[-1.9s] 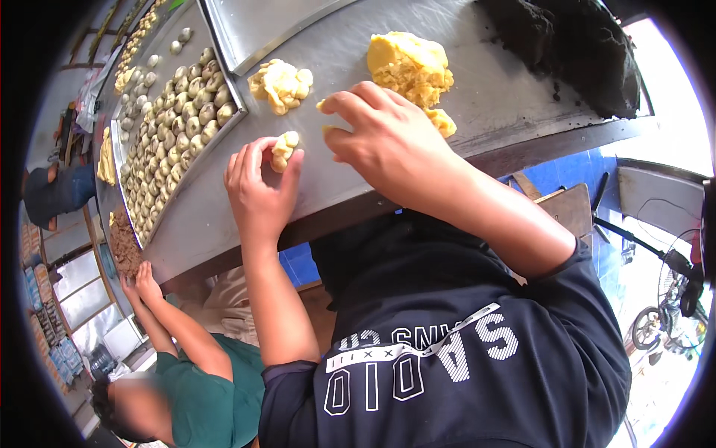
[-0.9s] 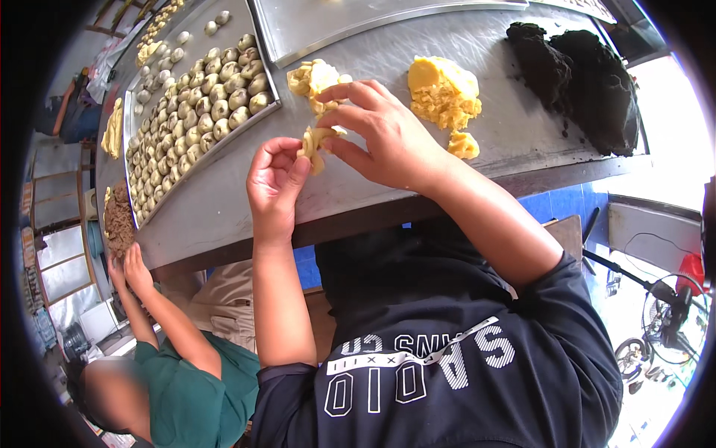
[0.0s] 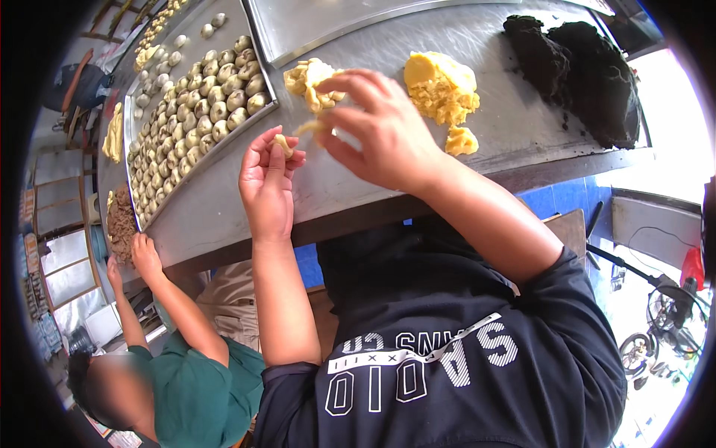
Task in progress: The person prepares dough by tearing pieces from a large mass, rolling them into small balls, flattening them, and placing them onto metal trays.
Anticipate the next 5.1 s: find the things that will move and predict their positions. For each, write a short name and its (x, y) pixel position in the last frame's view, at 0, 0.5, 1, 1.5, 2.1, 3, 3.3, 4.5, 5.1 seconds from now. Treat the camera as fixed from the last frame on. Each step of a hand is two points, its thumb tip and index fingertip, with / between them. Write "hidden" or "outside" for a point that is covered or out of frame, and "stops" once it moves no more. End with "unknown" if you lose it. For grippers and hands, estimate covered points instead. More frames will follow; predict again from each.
pale dough piece: (283, 144) (335, 174) (346, 167) (347, 165) (351, 165) (357, 165) (362, 176) (313, 177) (360, 171)
small yellow filling lump: (461, 140) (454, 145) (458, 139) (461, 133) (449, 134) (400, 157) (373, 177) (314, 176) (359, 169)
left hand: (283, 146)/(279, 132) (330, 174)/(331, 162) (346, 168)/(347, 155) (356, 183)/(354, 165) (432, 139)/(408, 143) (339, 157)/(328, 139) (373, 172)/(366, 147) (290, 163)/(326, 168) (386, 162)/(384, 173)
right hand: (322, 141)/(326, 121) (458, 150)/(453, 131) (444, 146)/(439, 139) (464, 146)/(464, 123) (453, 149)/(455, 133) (411, 176)/(406, 157) (395, 179)/(383, 169) (440, 138)/(436, 123) (437, 144)/(438, 131)

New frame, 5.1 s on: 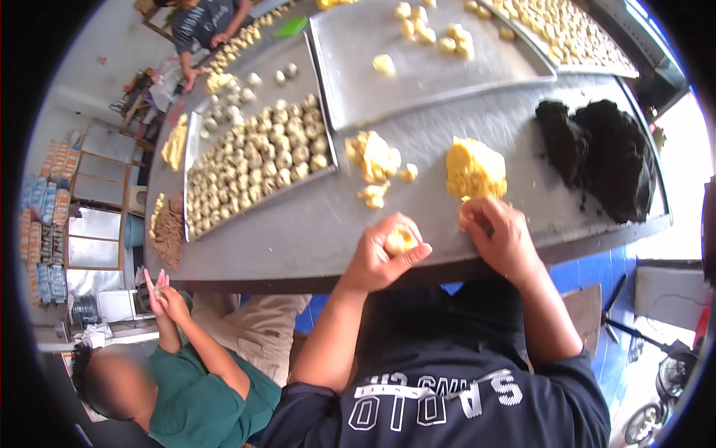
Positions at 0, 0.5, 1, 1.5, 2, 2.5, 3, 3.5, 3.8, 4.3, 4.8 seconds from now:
pale dough piece: (399, 240) (400, 226) (411, 249) (409, 256) (404, 260) (385, 255) (365, 250) (390, 236) (406, 227) (406, 242) (395, 251)
small yellow filling lump: (399, 239) (405, 244) (411, 248) (410, 255) (404, 260) hidden hidden hidden hidden hidden hidden
small yellow filling lump: hidden hidden hidden hidden hidden hidden (499, 208) (493, 224) (481, 223) (460, 221) (437, 217)
left hand: (422, 235)/(419, 244) (413, 221)/(416, 229) (444, 273)/(417, 247) (440, 287)/(420, 254) (441, 279)/(411, 259) (395, 238)/(384, 257) (389, 255)/(377, 255) (378, 204)/(395, 231) (419, 227)/(421, 221) (408, 245)/(407, 204) (394, 251)/(394, 223)
right hand: (467, 223)/(469, 212) (458, 222)/(456, 215) (463, 224)/(461, 215) (433, 264)/(432, 260) (487, 225)/(473, 209) (485, 228)/(474, 216) (504, 228)/(497, 213) (503, 244)/(491, 233) (463, 212)/(458, 204) (480, 235)/(472, 229) (450, 236)/(443, 225)

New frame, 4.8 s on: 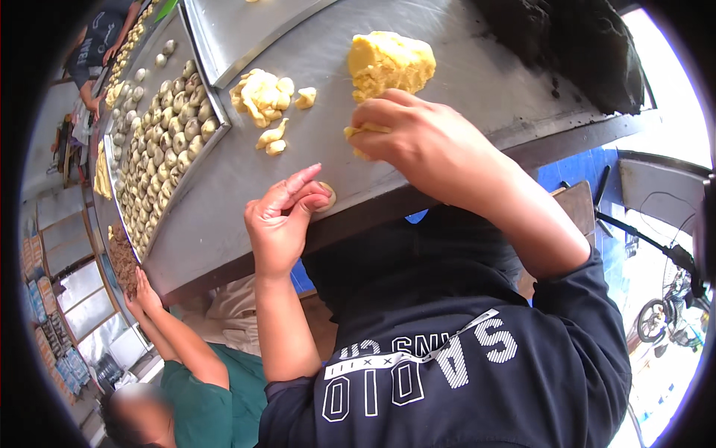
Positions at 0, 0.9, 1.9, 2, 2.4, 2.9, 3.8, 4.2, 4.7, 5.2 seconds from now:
pale dough piece: (323, 196) (318, 198) (294, 69) (296, 69) hidden hidden hidden hidden hidden hidden
small pale dough piece: (305, 97) (305, 97) (305, 97) (305, 97) (305, 97) (325, 180) (326, 181) (327, 181) (323, 176) (325, 175)
small yellow filling lump: (360, 139) (406, 128) (398, 127) (399, 129) (398, 132) (407, 132) (424, 133) (412, 140) (396, 150) (333, 175)
left hand: (322, 196)/(312, 162) (313, 180)/(305, 177) (317, 78)/(284, 37) (308, 71)/(276, 42) (288, 80)/(284, 56) (325, 187)/(324, 169) (362, 80)/(347, 94) (343, 75)/(343, 87) (308, 171)/(301, 165) (329, 166)/(318, 140)
right hand: (384, 158)/(372, 147) (420, 149)/(420, 144) (406, 141)/(403, 120) (407, 143)/(404, 121) (406, 149)/(409, 137) (400, 148)/(399, 133) (418, 143)/(427, 126) (414, 146)/(414, 138) (418, 161)/(399, 135) (356, 179)/(345, 167)

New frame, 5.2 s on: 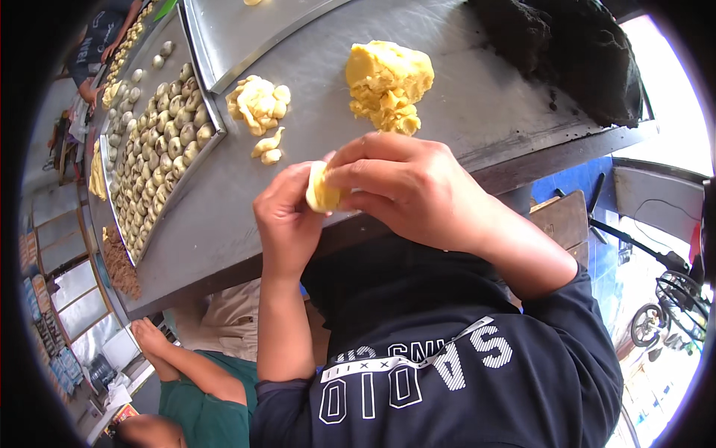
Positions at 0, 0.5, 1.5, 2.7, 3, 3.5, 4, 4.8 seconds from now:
small pale dough piece: (320, 187) (346, 217) (325, 191) (331, 210) (302, 213) (307, 176) (324, 193) (317, 199)
small yellow filling lump: (328, 187) (347, 216) (325, 191) hidden hidden hidden hidden hidden
small yellow filling lump: hidden hidden (402, 144) hidden hidden hidden (373, 127) (422, 150)
left hand: (324, 177)/(313, 150) (393, 253)/(362, 202) (377, 220)/(348, 183) (386, 219)/(347, 206) (346, 224)/(327, 216) (319, 187)/(317, 171) (330, 204)/(314, 144) (315, 218)/(309, 195)
right hand: (351, 193)/(340, 181) (361, 203)/(338, 166) (404, 158)/(397, 147) (395, 135)/(381, 114) (406, 146)/(391, 130) (373, 163)/(372, 151) (394, 138)/(392, 131) (435, 161)/(422, 137)

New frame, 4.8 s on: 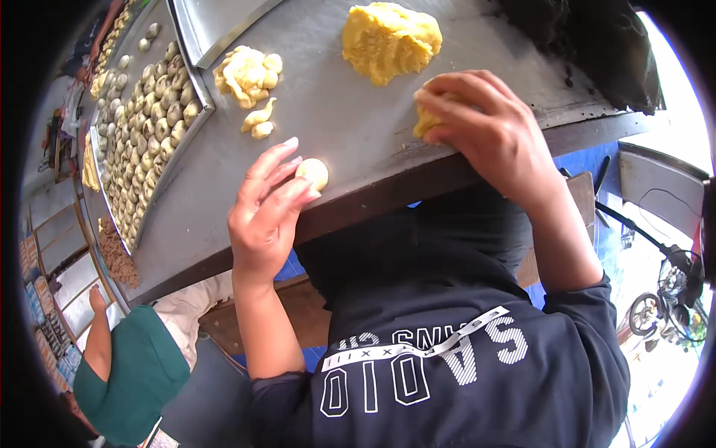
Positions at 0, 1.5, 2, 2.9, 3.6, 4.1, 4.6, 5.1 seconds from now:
pale dough piece: (258, 114) (258, 114) (201, 139) (267, 157) (284, 169) stops
small yellow filling lump: (426, 120) (392, 120) (394, 131) (395, 103) hidden hidden hidden (432, 110)
left hand: (311, 194)/(302, 170) (243, 121)/(228, 122) (207, 143)/(195, 129) (281, 170)/(269, 145) (296, 180)/(282, 156) (306, 83)/(288, 81) (387, 97)/(362, 105) (255, 160)/(243, 156)
right hand: (441, 132)/(427, 106) (405, 130)/(396, 116) (403, 137)/(401, 126) (408, 117)/(396, 91) (396, 119)/(391, 109) (414, 132)/(403, 116) (419, 118)/(405, 100) (446, 124)/(437, 92)

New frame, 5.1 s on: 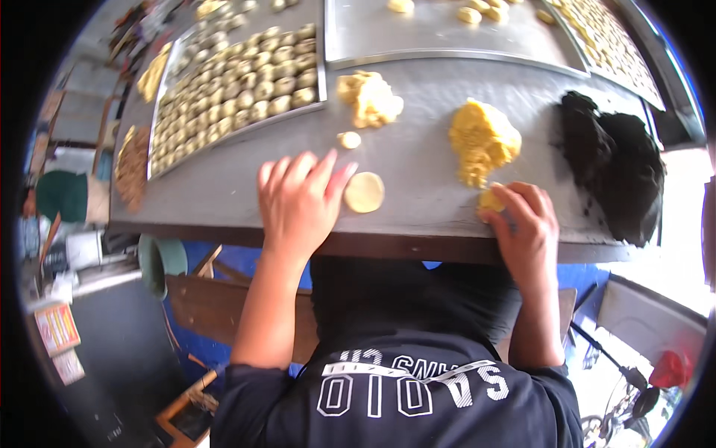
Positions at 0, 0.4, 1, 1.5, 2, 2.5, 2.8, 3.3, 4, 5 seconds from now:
pale dough piece: (364, 192) (366, 192) (418, 175) (422, 183) (402, 207) (406, 232) (403, 208) (404, 207) (408, 237) hidden
small yellow filling lump: (490, 202) (456, 201) (420, 184) (428, 194) (403, 210) (401, 208) (399, 207) (402, 207) hidden hidden
left hand: (342, 170)/(333, 159) (356, 192)/(348, 182) (402, 195)/(392, 151) (395, 180)/(392, 149) (417, 213)/(405, 194) (427, 253)/(414, 215) (417, 220)/(412, 204) (429, 226)/(418, 205) (431, 260)/(416, 227) (358, 181)/(359, 211)
right hand: (494, 216)/(499, 191) (456, 223)/(455, 200) (425, 208)/(428, 187) (439, 214)/(439, 195) (414, 251)/(408, 230) (427, 223)/(415, 196) (473, 205)/(470, 190) (465, 210)/(464, 197) (433, 226)/(436, 198) (435, 178)/(446, 167)

